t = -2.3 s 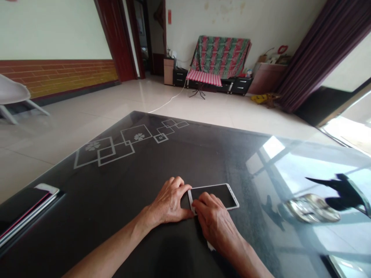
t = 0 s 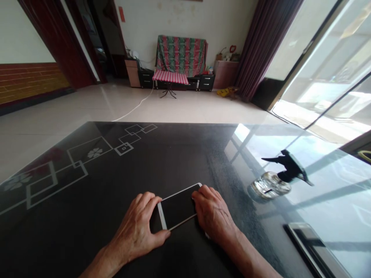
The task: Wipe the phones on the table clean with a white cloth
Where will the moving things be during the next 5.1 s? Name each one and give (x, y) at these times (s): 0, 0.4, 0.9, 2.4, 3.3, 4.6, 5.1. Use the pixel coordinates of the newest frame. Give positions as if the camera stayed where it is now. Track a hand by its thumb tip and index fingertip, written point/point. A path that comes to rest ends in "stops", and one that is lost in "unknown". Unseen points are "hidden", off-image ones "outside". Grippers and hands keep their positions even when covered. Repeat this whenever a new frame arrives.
white cloth: (205, 227) (207, 227) (184, 231) (194, 210) (197, 203) (197, 202) (190, 208)
left hand: (162, 226)/(163, 202) (153, 221)/(158, 194) (154, 223)/(158, 196) (166, 239)/(159, 206) (163, 235)/(158, 207) (160, 232)/(159, 204) (161, 231)/(160, 204)
right hand: (198, 199)/(195, 205) (198, 200)/(193, 202) (183, 216)/(169, 208) (192, 199)/(186, 199) (197, 191)/(190, 188) (192, 187)/(189, 189) (188, 192)/(183, 194)

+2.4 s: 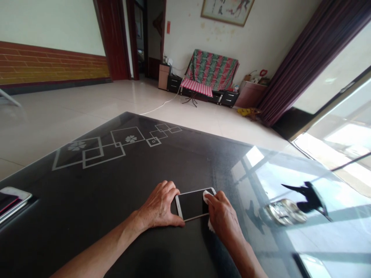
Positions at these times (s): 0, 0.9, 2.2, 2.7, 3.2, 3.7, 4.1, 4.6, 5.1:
white smartphone with black screen: (196, 205) (195, 205) (196, 205) (195, 205) (198, 205) (195, 199) (195, 199) (196, 199) (188, 201)
white cloth: (209, 211) (212, 206) (212, 205) (206, 209) (224, 205) (223, 209) (223, 212) (227, 212) (224, 212)
left hand: (183, 227)/(180, 198) (181, 223)/(180, 198) (178, 220)/(181, 196) (179, 220)/(181, 196) (176, 217)/(182, 196) (169, 201)/(182, 184) (175, 206)/(182, 182) (183, 205)/(194, 186) (172, 205)/(185, 187)
right hand: (209, 201)/(203, 199) (214, 196)/(206, 191) (210, 190)/(206, 192) (206, 194)/(200, 194) (224, 189)/(220, 187) (222, 191)/(217, 190) (220, 193)/(215, 192) (224, 194)/(217, 192) (220, 199)/(212, 197)

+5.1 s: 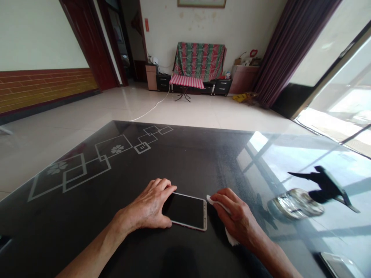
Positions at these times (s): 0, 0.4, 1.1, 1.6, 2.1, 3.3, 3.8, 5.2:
white cloth: (224, 219) (225, 219) (217, 224) (217, 225) (217, 224) (212, 224) (209, 229) (207, 232)
left hand: (165, 218)/(178, 194) (188, 231)/(191, 198) (185, 233)/(190, 200) (185, 232)/(189, 201) (186, 234)/(190, 202) (178, 230)/(182, 201) (177, 229)/(182, 200) (178, 230)/(180, 203)
right hand: (217, 203)/(210, 201) (217, 205)/(212, 204) (209, 204)/(206, 212) (206, 201)/(204, 209) (209, 206)/(205, 212) (201, 201)/(200, 209) (200, 210)/(198, 217) (198, 208)/(196, 216)

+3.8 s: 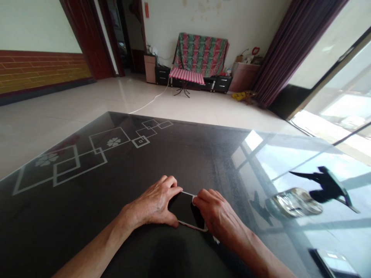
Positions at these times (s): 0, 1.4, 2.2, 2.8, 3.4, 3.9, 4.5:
white cloth: (210, 226) (208, 229) (220, 237) (222, 235) (216, 254) (215, 253) (215, 262)
left hand: (178, 226)/(183, 196) (178, 226)/(181, 199) (165, 222)/(176, 192) (164, 215)/(172, 182) (186, 252)/(174, 183) (183, 259)/(169, 185) (184, 256)/(170, 184)
right hand: (202, 207)/(199, 214) (199, 205)/(198, 213) (222, 223)/(206, 215) (215, 217)/(203, 211) (208, 230)/(199, 233) (204, 226)/(198, 233) (203, 229)/(199, 239)

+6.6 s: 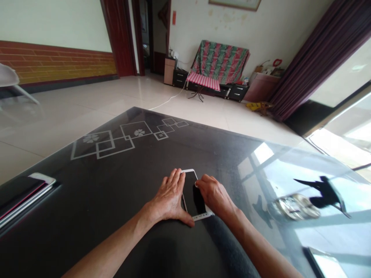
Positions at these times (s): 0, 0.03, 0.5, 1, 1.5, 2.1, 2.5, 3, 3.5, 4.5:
white cloth: (206, 203) (205, 203) (201, 194) (196, 189) (191, 189) (190, 192) (188, 193) (199, 224) (192, 202) (198, 202)
left hand: (193, 224)/(184, 172) (193, 223)/(184, 172) (193, 225)/(181, 172) (191, 223)/(181, 172) (189, 220)/(178, 171) (184, 217)/(178, 168) stops
right hand: (202, 188)/(199, 195) (200, 185)/(198, 192) (196, 174)/(193, 180) (193, 173)/(189, 179) (189, 172)/(185, 177) (186, 176)/(179, 178) (184, 179)/(178, 180) (193, 207)/(185, 211) (186, 185)/(178, 186) (198, 208)/(192, 194)

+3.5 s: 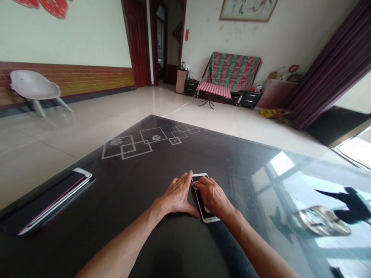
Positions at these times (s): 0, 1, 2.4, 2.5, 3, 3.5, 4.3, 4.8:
white smartphone with black screen: (205, 198) (205, 197) (208, 197) (207, 198) (213, 213) (217, 218) (223, 224) (226, 225)
white cloth: (206, 205) (212, 206) (206, 176) (206, 180) (220, 212) (228, 223) (239, 202) (230, 199)
left hand: (200, 218)/(193, 172) (199, 218)/(193, 172) (205, 224)/(194, 173) (203, 221)/(193, 172) (204, 230)/(205, 181) (203, 232)/(208, 186) (210, 248)/(210, 188) (216, 248)/(212, 189)
right hand: (201, 188)/(193, 188) (212, 211)/(206, 197) (207, 179)/(203, 178) (207, 184)/(204, 183) (222, 218)/(218, 213) (230, 233)/(225, 227) (240, 206)/(235, 203) (236, 204)/(225, 199)

